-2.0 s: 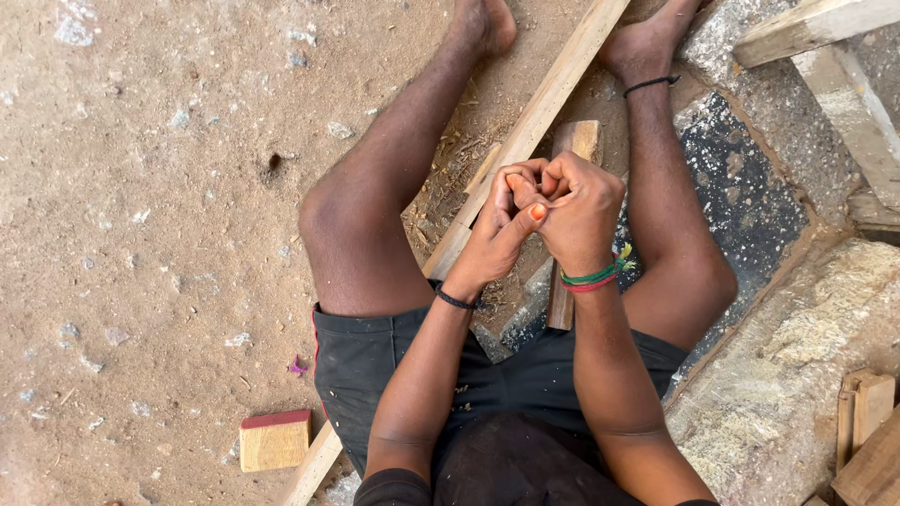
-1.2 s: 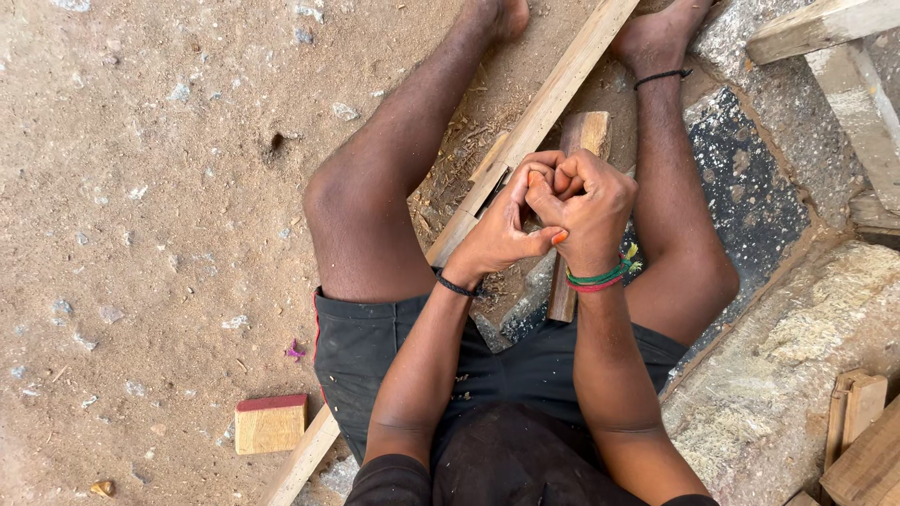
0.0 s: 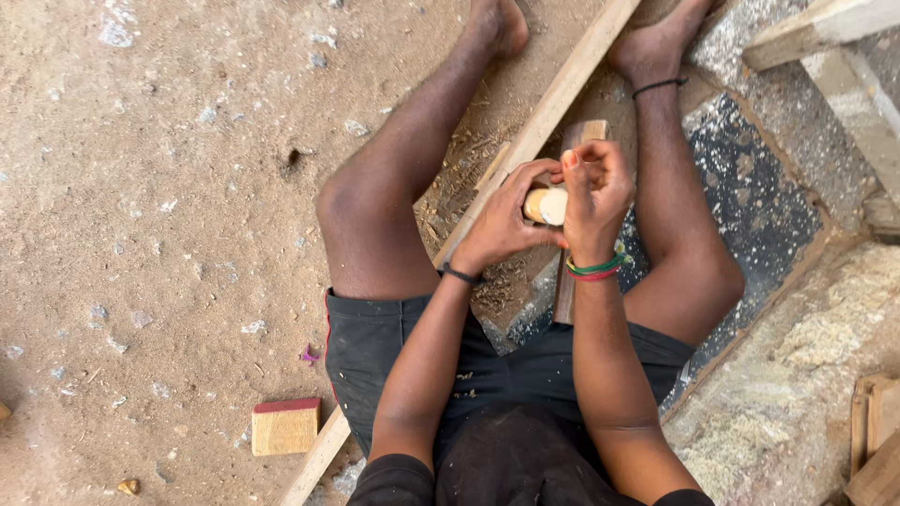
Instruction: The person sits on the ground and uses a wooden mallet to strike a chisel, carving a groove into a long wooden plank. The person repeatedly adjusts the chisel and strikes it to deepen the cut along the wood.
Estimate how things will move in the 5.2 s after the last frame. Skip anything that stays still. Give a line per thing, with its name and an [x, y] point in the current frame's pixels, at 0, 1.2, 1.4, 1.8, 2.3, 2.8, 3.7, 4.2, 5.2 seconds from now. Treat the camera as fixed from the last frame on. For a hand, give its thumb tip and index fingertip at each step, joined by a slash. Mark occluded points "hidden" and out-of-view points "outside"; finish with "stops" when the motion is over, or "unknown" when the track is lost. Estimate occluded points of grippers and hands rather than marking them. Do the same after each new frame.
chisel with pale wooden handle: [546, 207] [700, 210] [745, 273] hidden hidden hidden hidden hidden hidden
chisel with dark brown handle: hidden hidden hidden [682, 312] [688, 305] [806, 305] [608, 242] [610, 227] [585, 192]
left hand: [566, 236]/[554, 164] [530, 194]/[511, 148] [505, 201]/[493, 177] [522, 251]/[517, 222] [521, 247]/[514, 218] [560, 240]/[547, 201] [632, 253]/[630, 236] [633, 247]/[632, 219] [602, 220]/[607, 195]
right hand: [566, 157]/[573, 158] [659, 256]/[686, 260] [724, 306]/[744, 313] [663, 331]/[676, 312] [687, 314]/[692, 312] [752, 307]/[743, 317] [533, 218]/[535, 194] [573, 219]/[551, 196] [764, 148]/[731, 131]

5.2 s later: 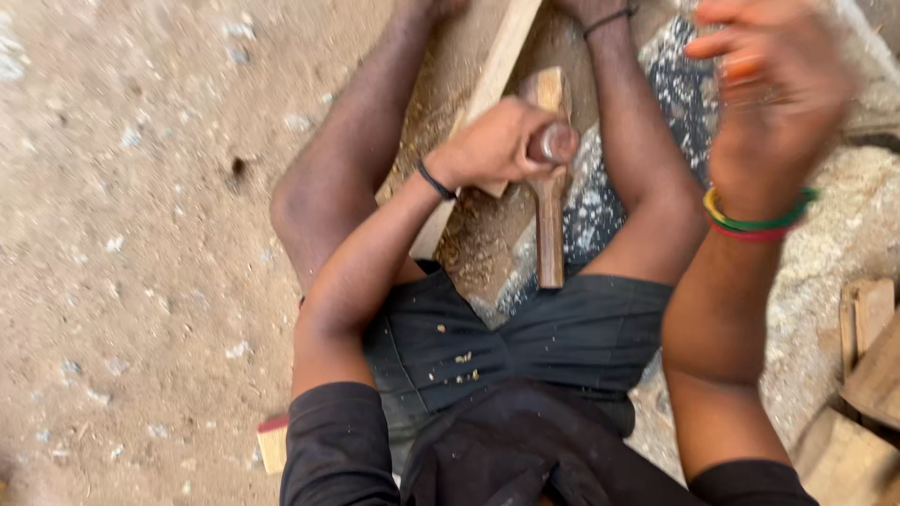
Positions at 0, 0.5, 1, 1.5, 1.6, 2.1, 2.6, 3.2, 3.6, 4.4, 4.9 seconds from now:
chisel with dark brown handle: [546, 145] [527, 140] [532, 98] [537, 54] [562, 77] [508, 95] [487, 73] [574, 130] [576, 130] [562, 117] [543, 132]
wooden mallet: [548, 183] [548, 183] [548, 183] [549, 158] [554, 171] [600, 144] [774, 179] [823, 253] [691, 136] [865, 183] [635, 109]
left hand: [567, 172]/[568, 145] [545, 165]/[548, 130] [546, 144]/[545, 114] [569, 78]/[552, 66] [579, 109]/[571, 97] [543, 113]/[511, 103] [522, 95]/[499, 94] [584, 151]/[590, 116] [585, 157]/[598, 122] [576, 144]/[580, 113] [563, 149]/[570, 127]
right hand: [710, 68]/[678, 53] [586, 59]/[574, 87] [480, 94]/[507, 108] [537, 204]/[568, 195] [535, 209]/[573, 197] [581, 213]/[578, 206] [649, 252]/[685, 233] [699, 252]/[786, 240] [668, 223]/[756, 185] [742, 215]/[787, 202] [643, 205]/[733, 141]

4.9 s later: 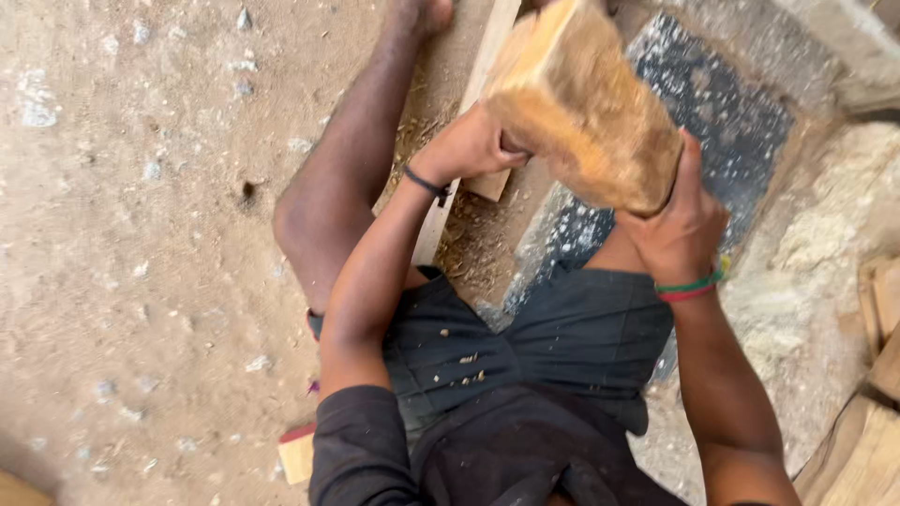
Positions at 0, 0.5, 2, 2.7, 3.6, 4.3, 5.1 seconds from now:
chisel with dark brown handle: [509, 142] [523, 128] [481, 37] [485, 65] [391, 50] [416, 73] [492, 101]
wooden mallet: [591, 112] [810, 189] [624, 116] [600, 157] [546, 171] [541, 180] [614, 87]
left hand: [529, 157]/[534, 134] [535, 152]/[536, 126] [509, 58]/[503, 61] [510, 71]/[488, 75] [431, 36]/[416, 39] [453, 58]/[439, 47] [515, 114]/[495, 85]
right hand: [610, 202]/[684, 133] [740, 185]/[767, 179] [583, 221]/[596, 212] [562, 222]/[564, 221] [538, 223]/[539, 228] [536, 226]/[538, 231] [605, 176]/[696, 110]

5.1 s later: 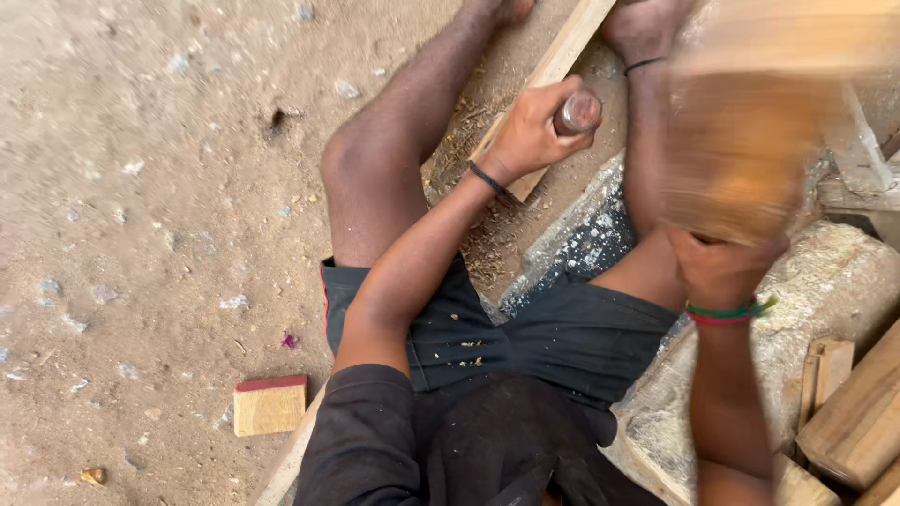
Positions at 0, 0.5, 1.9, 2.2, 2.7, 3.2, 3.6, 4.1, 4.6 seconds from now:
chisel with dark brown handle: [572, 117] hidden [542, 146] [557, 114] [567, 73] [564, 81] [529, 29] [530, 93] [527, 104]
wooden mallet: [752, 126] [621, 124] [617, 139] [638, 186] [606, 177] [726, 229] [748, 286] [727, 276] [740, 271]
left hand: [589, 135]/[580, 104] [589, 152]/[573, 126] [578, 164]/[573, 111] [584, 136]/[576, 114] [587, 94]/[562, 83] [587, 94]/[562, 88] [577, 30]/[551, 32] [572, 89]/[552, 93] [565, 105]/[553, 107]
right hand: [661, 213]/[774, 176] [666, 212]/[766, 137] [632, 234]/[704, 168] [592, 247]/[611, 232] [569, 232]/[574, 229] [653, 276]/[657, 273] [700, 322]/[741, 327] [703, 302]/[730, 310] [686, 219]/[715, 273]

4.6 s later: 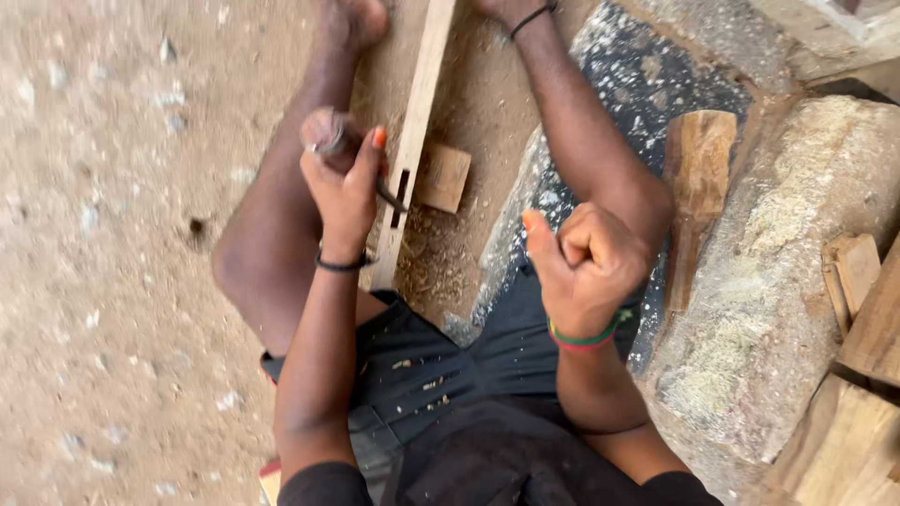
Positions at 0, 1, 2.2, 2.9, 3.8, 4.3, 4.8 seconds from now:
chisel with dark brown handle: [342, 152] [373, 158] [480, 210] [676, 230] [678, 255] [680, 274] [680, 274]
long wooden plank: [402, 194] [402, 194] [402, 194] [402, 194] [207, 401] outside [159, 254]
left hand: [381, 135]/[373, 142] [416, 147]/[395, 146] [534, 201]/[509, 172] [329, 402]/[299, 392] [151, 473]/[142, 496] outside [296, 403]/[224, 396]
right hand: [536, 212]/[583, 261] [496, 235]/[544, 273] [515, 264]/[559, 207] [681, 254]/[677, 258] [412, 281]/[401, 186] outside outside

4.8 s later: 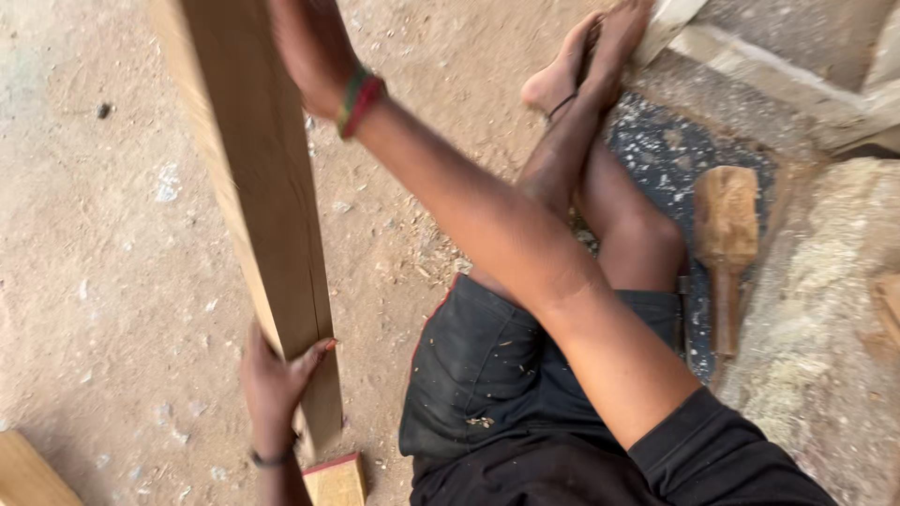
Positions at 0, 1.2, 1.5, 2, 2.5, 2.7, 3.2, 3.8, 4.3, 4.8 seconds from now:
long wooden plank: [267, 197] [357, 296] [379, 297] [380, 268] [380, 262] [361, 297] [367, 329] [400, 272] [394, 268] [382, 270]
left hand: [329, 342]/[277, 322] [322, 380]/[296, 360] [351, 397]/[298, 360] [347, 351]/[326, 337] [361, 317]/[337, 301] [338, 366]/[314, 352] [331, 442]/[310, 420] [296, 484]/[273, 464] [307, 443]/[292, 416] [307, 433]/[292, 406]
right hand: outside [391, 197]/[419, 195] [399, 215]/[427, 205] [407, 209]/[421, 209] [494, 247]/[498, 245] [572, 267]/[572, 267] [527, 250]/[529, 253] [480, 228]/[494, 193] [465, 240]/[475, 189] [453, 236]/[466, 189]

